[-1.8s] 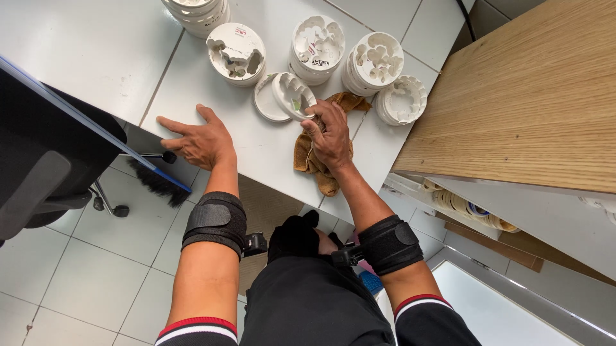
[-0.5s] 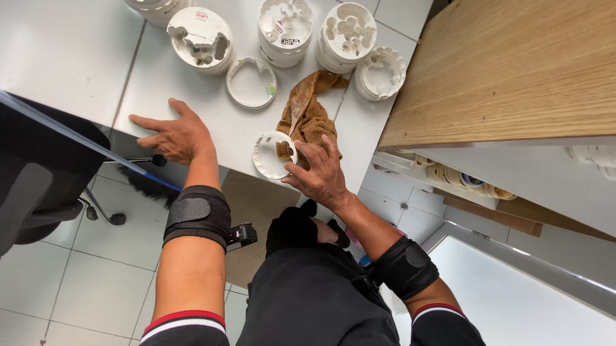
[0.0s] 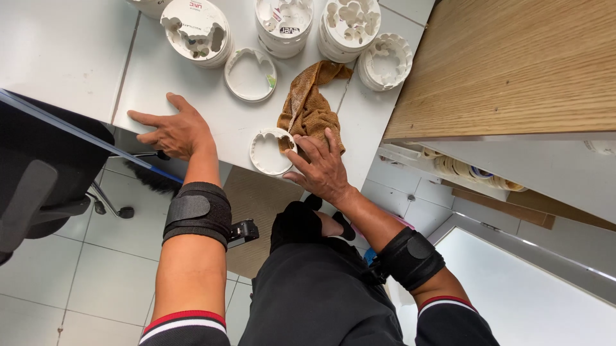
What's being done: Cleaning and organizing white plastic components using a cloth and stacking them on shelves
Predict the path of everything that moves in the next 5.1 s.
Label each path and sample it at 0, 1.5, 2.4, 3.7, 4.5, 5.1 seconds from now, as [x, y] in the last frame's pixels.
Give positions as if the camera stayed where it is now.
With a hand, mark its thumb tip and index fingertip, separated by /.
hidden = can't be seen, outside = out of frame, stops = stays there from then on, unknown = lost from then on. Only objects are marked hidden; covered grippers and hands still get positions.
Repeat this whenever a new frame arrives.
left hand: [169, 97]/[125, 114] [171, 93]/[127, 111] [174, 90]/[129, 106] stops
right hand: [284, 177]/[287, 155] [301, 177]/[296, 171] [285, 168]/[289, 154] [325, 158]/[332, 148] [258, 109]/[283, 61] [260, 107]/[278, 84]

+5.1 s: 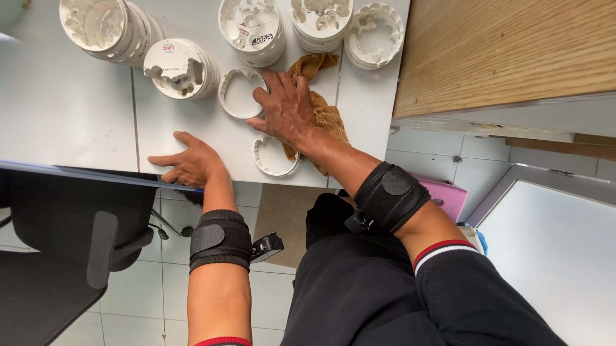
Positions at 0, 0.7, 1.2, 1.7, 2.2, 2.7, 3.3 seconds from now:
white scalloped plastic ring: [276, 155] [275, 158] [251, 109] [251, 112] [252, 111] stops
white plastic ring with green mark: [243, 93] [253, 107] [253, 107] [265, 119] stops
left hand: [177, 133]/[147, 159] [179, 134]/[147, 160] [176, 139]/[144, 166] [181, 143]/[150, 167] [183, 144]/[151, 169] stops
right hand: [252, 127]/[261, 100] [290, 184]/[265, 140] [260, 148]/[247, 96] [259, 148]/[253, 91] [258, 146]/[258, 88] stops

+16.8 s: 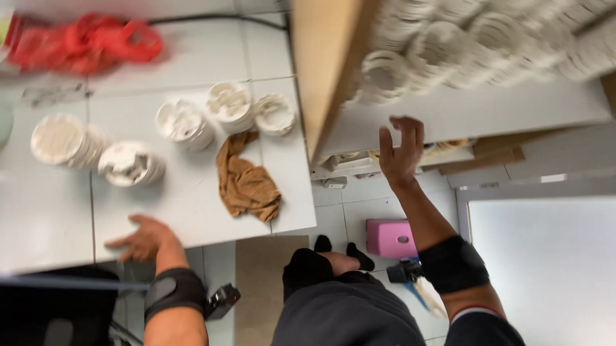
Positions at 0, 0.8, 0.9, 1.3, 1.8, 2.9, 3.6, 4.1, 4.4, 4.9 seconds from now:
stack of white discs with red logo: [131, 164] [131, 164] [131, 164] [131, 164] [131, 164] [134, 161] [135, 161] [136, 161] [141, 163] [183, 183]
left hand: [131, 216]/[99, 247] [135, 220]/[104, 251] [135, 219]/[104, 251] [135, 217]/[103, 249] [139, 215]/[109, 247] stops
right hand: [381, 129]/[389, 120] [174, 200]/[153, 173] [156, 197]/[130, 161] [138, 193]/[142, 139] [134, 195]/[137, 134] [140, 188]/[118, 145] [140, 186]/[120, 145] [141, 186]/[122, 146] [145, 188]/[126, 148] [185, 210]/[170, 167]

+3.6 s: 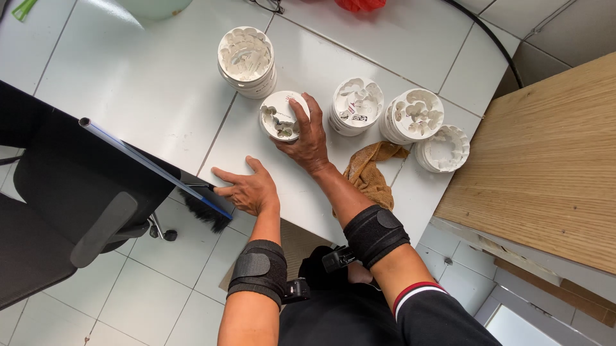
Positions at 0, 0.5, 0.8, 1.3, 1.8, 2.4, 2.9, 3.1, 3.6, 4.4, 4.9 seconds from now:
stack of white discs with red logo: [285, 116] [286, 117] [292, 124] [332, 184] [418, 274] [529, 306] [545, 272] [545, 269] [538, 259] [537, 250] [531, 252]
left hand: [250, 159]/[210, 170] [252, 159]/[211, 171] [252, 159]/[211, 171] [250, 158]/[210, 170] [242, 157]/[204, 170] [261, 153]/[225, 160] [262, 165]/[225, 173] [259, 167]/[222, 174] [254, 171]/[217, 180] [253, 170]/[217, 180] [267, 145]/[236, 151]
right hand: [271, 139]/[292, 101] [273, 141]/[294, 103] [277, 147]/[299, 111] [313, 206]/[346, 176] [394, 292]/[447, 279] [488, 306]/[567, 315] [510, 269]/[587, 281] [509, 266]/[587, 278] [502, 260]/[578, 266] [495, 256]/[593, 274] [496, 255]/[587, 272]

